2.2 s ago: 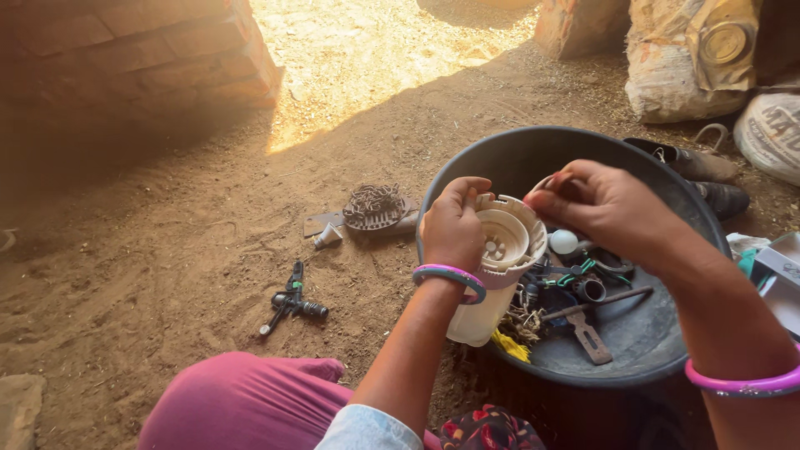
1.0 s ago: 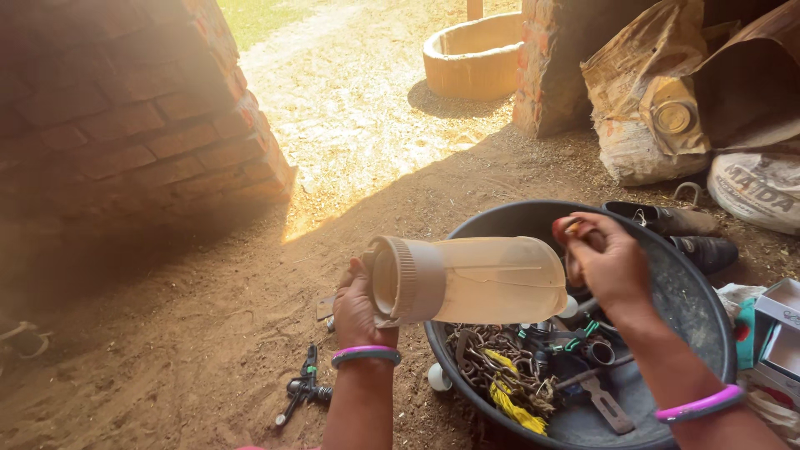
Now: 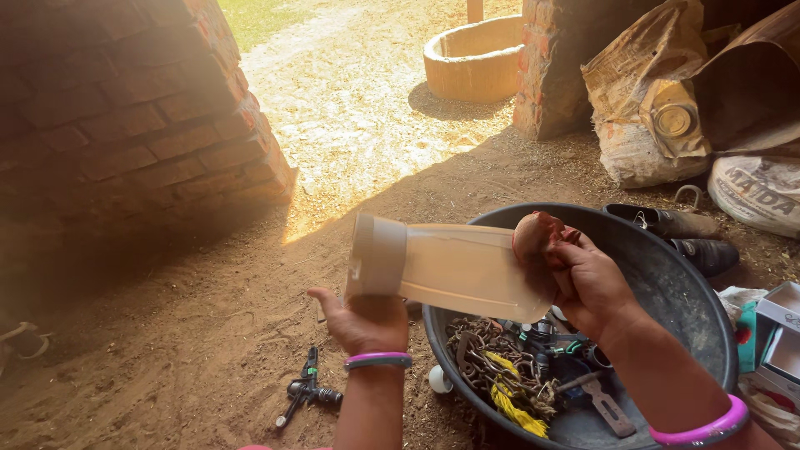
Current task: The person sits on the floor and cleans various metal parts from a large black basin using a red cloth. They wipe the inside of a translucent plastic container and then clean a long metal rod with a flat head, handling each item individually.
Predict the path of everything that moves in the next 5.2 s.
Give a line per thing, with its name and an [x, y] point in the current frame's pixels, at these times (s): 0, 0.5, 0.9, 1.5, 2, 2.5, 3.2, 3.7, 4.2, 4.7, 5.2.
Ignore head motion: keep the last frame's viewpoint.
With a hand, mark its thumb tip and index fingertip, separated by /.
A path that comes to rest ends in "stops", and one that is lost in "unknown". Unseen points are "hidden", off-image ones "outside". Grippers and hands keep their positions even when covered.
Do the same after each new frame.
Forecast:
translucent plastic blender jar: [450, 266] [432, 263] [418, 270] [433, 264] [476, 315] [438, 263] [430, 292] [434, 283] [469, 260] [487, 262] [481, 257]
red cloth: [540, 250] [461, 279] [602, 185] [544, 213] [502, 253] [489, 263] [463, 301] [482, 261] [561, 237] [577, 222] [538, 242]
left hand: [308, 291]/[360, 246] [394, 265]/[438, 249] [351, 276]/[394, 243] [466, 281]/[399, 242] [444, 276]/[462, 254] [464, 268]/[449, 230] [441, 307]/[437, 265] [415, 291]/[407, 253] [390, 264]/[387, 253] [397, 250]/[429, 262] [421, 270]/[390, 250]
right hand: [555, 244]/[553, 233] [468, 277]/[455, 230] [621, 189]/[638, 147] [567, 208]/[557, 184] [519, 246]/[502, 236] [509, 272]/[500, 235] [481, 297]/[472, 275] [498, 252]/[489, 227] [566, 222]/[567, 224] [576, 206]/[586, 204] [529, 226]/[540, 205]

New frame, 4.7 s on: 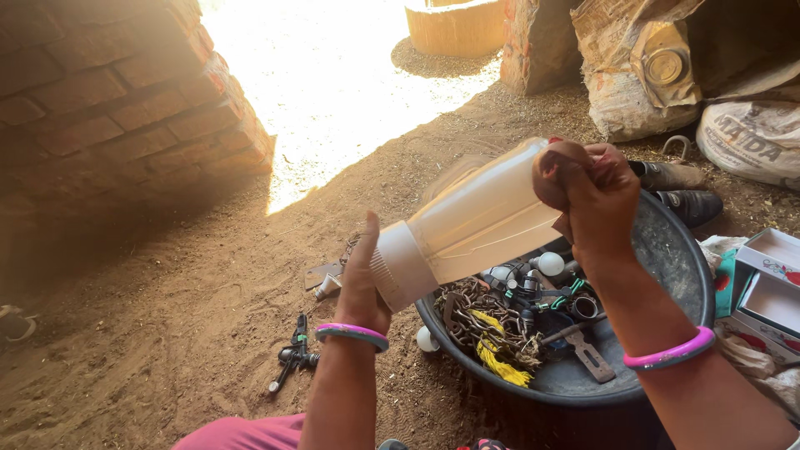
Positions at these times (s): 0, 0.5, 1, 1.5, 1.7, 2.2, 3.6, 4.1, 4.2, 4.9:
translucent plastic blender jar: [465, 225] [459, 219] [468, 235] [485, 233] [453, 234] [441, 231] [448, 247] [450, 241] [448, 241] [449, 248]
red cloth: [559, 177] [518, 201] [523, 206] [446, 227] [478, 203] [506, 201] [510, 216] [501, 192] stops
left hand: [369, 216]/[406, 228] [395, 236]/[364, 217] [433, 241]/[397, 194] [421, 236]/[390, 196] [421, 242]/[381, 195] [424, 244]/[379, 201] [442, 258]/[411, 224] [438, 250]/[403, 213] [434, 249]/[399, 217] [445, 247]/[411, 215]
right hand: [558, 161]/[568, 158] [508, 184]/[519, 160] [517, 190]/[529, 158] [430, 300]/[433, 227] [468, 246]/[467, 200] [506, 204]/[502, 187] [518, 208]/[505, 201] [492, 183]/[503, 188] [480, 186]/[491, 194] [490, 181]/[487, 178]

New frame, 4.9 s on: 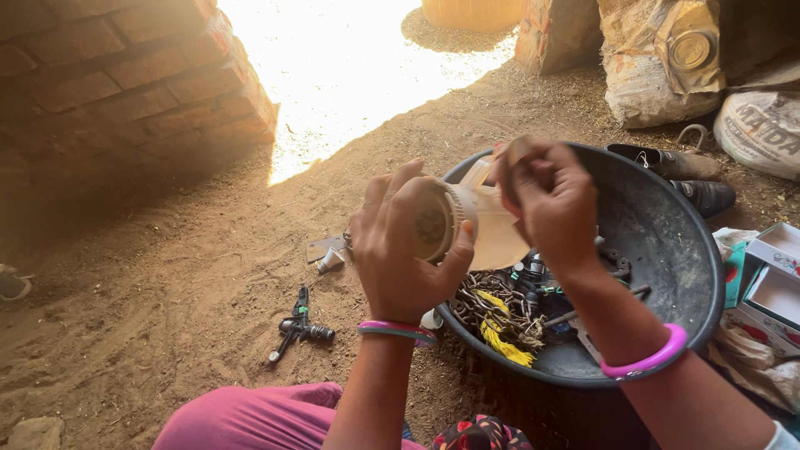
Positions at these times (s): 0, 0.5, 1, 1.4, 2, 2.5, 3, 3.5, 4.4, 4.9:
translucent plastic blender jar: [469, 222] [471, 225] [476, 229] [486, 230] [470, 231] [488, 234] [492, 238] [477, 241] [484, 245] [485, 243]
red cloth: [519, 172] [535, 179] [507, 217] [514, 197] [504, 204] [539, 187] [538, 186] [499, 188] [532, 186] [544, 218]
left hand: [465, 222]/[432, 187] [445, 215]/[414, 179] [462, 220]/[432, 183] [472, 221]/[440, 184] [455, 218]/[421, 179] [479, 220]/[444, 178] [474, 219]/[440, 175] [457, 211]/[415, 169] [457, 207]/[416, 167] [454, 205]/[413, 165]
right hand: [512, 157]/[508, 155] [541, 159]/[541, 144] [503, 181]/[500, 197] [514, 168]/[512, 177] [482, 205]/[478, 195] [523, 186]/[523, 170] [529, 163]/[526, 160] [488, 200]/[494, 180] [532, 182]/[517, 172] [513, 196]/[518, 186]

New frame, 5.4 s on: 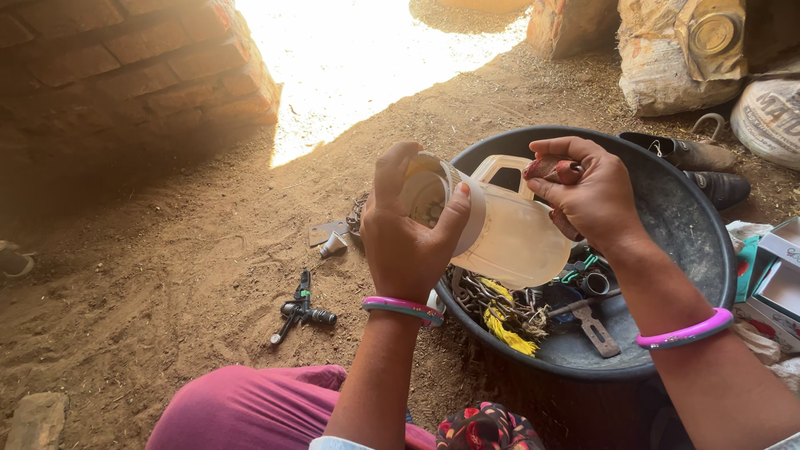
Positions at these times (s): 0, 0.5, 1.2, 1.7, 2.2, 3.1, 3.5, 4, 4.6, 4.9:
translucent plastic blender jar: [494, 226] [501, 226] [507, 227] [512, 230] [497, 223] [507, 227] [492, 230] [501, 224] [498, 223] [493, 227]
red cloth: [556, 181] [569, 171] [561, 182] [564, 172] [544, 185] [562, 180] [528, 188] [544, 179] [545, 192] [564, 172]
left hand: [461, 187]/[417, 145] [474, 188]/[430, 141] [488, 194]/[442, 144] [502, 193]/[451, 138] [481, 185]/[430, 137] [510, 201]/[463, 144] [481, 198]/[434, 143] [485, 190]/[436, 137] [480, 193]/[436, 143] [491, 202]/[456, 149]
right hand: [528, 179]/[533, 153] [537, 164]/[547, 147] [534, 175]/[537, 156] [547, 167]/[551, 157] [522, 176]/[523, 162] [544, 168]/[545, 161] [503, 184]/[506, 179] [523, 170]/[517, 168] [528, 162]/[531, 160] [575, 128]/[578, 111]

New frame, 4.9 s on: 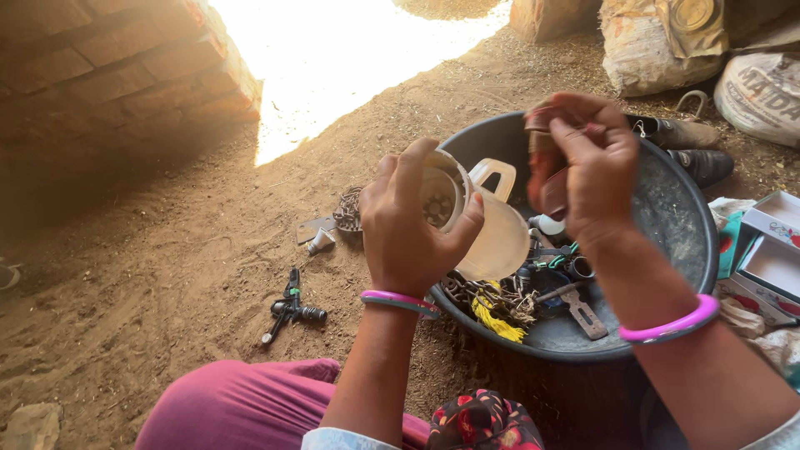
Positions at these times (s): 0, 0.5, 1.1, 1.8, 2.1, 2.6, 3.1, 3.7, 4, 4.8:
translucent plastic blender jar: [475, 219] [453, 190] [471, 188] [518, 163] [536, 157] [471, 191] [496, 190] [472, 176] [478, 174] [370, 207]
red cloth: [548, 160] [521, 182] [529, 183] [617, 171] [640, 153] [584, 139] [556, 144] [559, 169] [563, 150] [433, 127]
left hand: [472, 194]/[433, 141] [429, 188]/[375, 136] [446, 187]/[398, 146] [418, 164]/[405, 167] [434, 178]/[408, 185] [445, 189]/[356, 141] [481, 207]/[409, 111] [449, 198]/[369, 124] [405, 183]/[375, 136] [373, 215]/[348, 211]
right hand: [557, 114]/[559, 97] [513, 164]/[504, 153] [530, 166]/[522, 149] [665, 113]/[643, 140] [696, 96]/[672, 123] [636, 81]/[618, 105] [562, 130]/[550, 124] [567, 127]/[546, 127] [559, 117]/[554, 117] [443, 139]/[437, 140]

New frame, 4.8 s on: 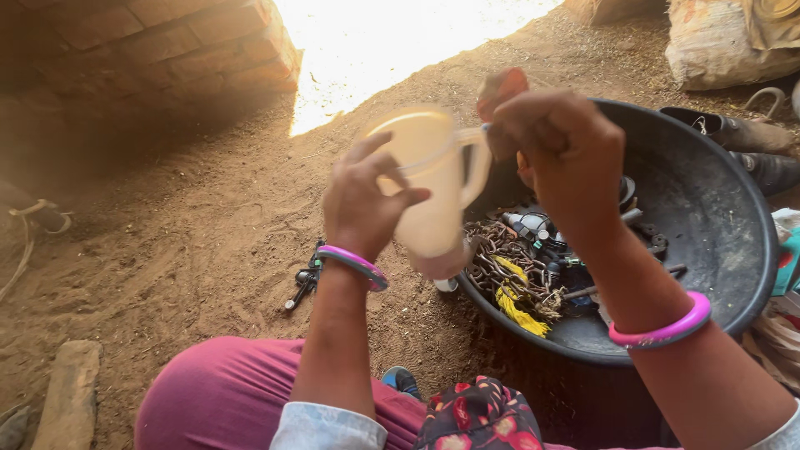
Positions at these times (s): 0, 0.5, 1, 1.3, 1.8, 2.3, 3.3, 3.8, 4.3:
translucent plastic blender jar: [422, 188] [335, 208] [313, 231] [320, 223] [338, 231] stops
red cloth: [504, 110] [484, 146] [507, 134] [522, 135] [521, 242] [579, 315] [596, 335] hidden hidden
left hand: [426, 196]/[402, 190] [350, 221]/[347, 227] [326, 245]/[318, 239] [355, 240]/[324, 207] [491, 267]/[481, 206] [502, 301]/[495, 252] [535, 311]/[535, 268] [533, 309]/[531, 269] [530, 307]/[527, 267]
right hand: [513, 123]/[507, 123] [497, 114]/[494, 106] [531, 88]/[535, 78] [540, 93]/[542, 84] [532, 226]/[528, 216] [590, 311]/[571, 295] [601, 326]/[576, 293] [570, 328]/[560, 303] [575, 315]/[563, 306]

